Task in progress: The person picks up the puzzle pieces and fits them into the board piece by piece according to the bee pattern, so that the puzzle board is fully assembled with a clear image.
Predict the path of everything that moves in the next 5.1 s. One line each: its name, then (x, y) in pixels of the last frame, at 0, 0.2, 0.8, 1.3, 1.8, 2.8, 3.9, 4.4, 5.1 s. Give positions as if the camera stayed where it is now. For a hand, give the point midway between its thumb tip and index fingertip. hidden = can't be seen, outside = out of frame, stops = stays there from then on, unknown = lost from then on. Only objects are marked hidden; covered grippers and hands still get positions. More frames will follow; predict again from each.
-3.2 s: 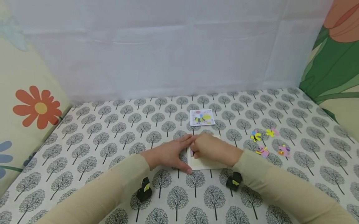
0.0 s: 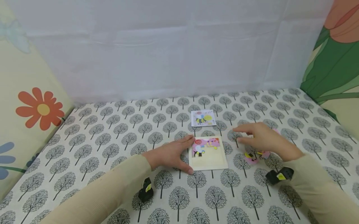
black and yellow striped puzzle piece with blue wing: (257, 136) (257, 136) (257, 135) (258, 136) (257, 137) (256, 136) (246, 138) (228, 143) (207, 151)
right hand: (222, 134) (228, 132) (238, 133) (239, 135) (240, 136) (239, 135) (228, 137) (212, 141) (194, 155)

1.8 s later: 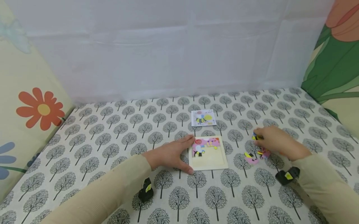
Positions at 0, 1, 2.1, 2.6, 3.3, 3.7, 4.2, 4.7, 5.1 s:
black and yellow striped puzzle piece with blue wing: (257, 137) (257, 136) (246, 138) (228, 143) (207, 151) (205, 151) stops
right hand: (240, 135) (239, 135) (228, 137) (212, 141) (195, 155) (192, 154) stops

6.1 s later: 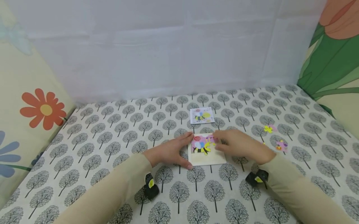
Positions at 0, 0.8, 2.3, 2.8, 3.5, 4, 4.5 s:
yellow bee face puzzle piece: (269, 129) (269, 129) (269, 130) (270, 131) (269, 126) (259, 126) (247, 128)
right hand: (203, 143) (243, 126) (257, 133) (259, 135) (257, 129) (247, 128) (235, 130)

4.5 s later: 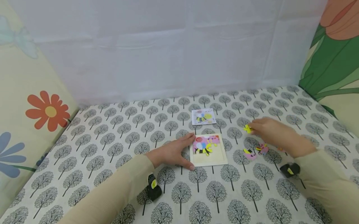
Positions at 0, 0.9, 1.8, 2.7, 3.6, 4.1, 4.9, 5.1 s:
yellow bee face puzzle piece: (248, 129) (226, 137) (212, 146) stops
right hand: (236, 131) (214, 139) (204, 149) (203, 151) (205, 151) (204, 151) (202, 148) (201, 147)

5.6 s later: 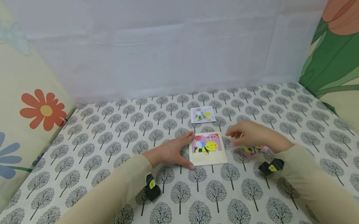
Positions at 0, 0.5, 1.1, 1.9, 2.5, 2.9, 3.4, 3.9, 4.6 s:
pink corner puzzle piece with yellow patch: (250, 152) (250, 152) (249, 152) (250, 151) (251, 150) (248, 148) (239, 150) (230, 152) (217, 154)
right hand: (216, 140) (231, 150) (235, 153) (239, 151) (234, 145) (232, 142) (225, 143) (218, 145) (206, 147)

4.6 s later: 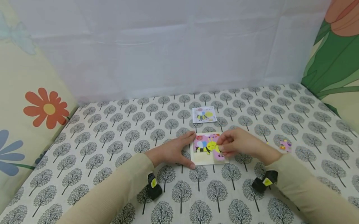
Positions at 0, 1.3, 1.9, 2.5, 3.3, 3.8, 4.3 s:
pink corner puzzle piece with yellow patch: (219, 154) (201, 155) stops
right hand: (207, 147) (191, 150) (189, 151) (188, 152) (186, 153) stops

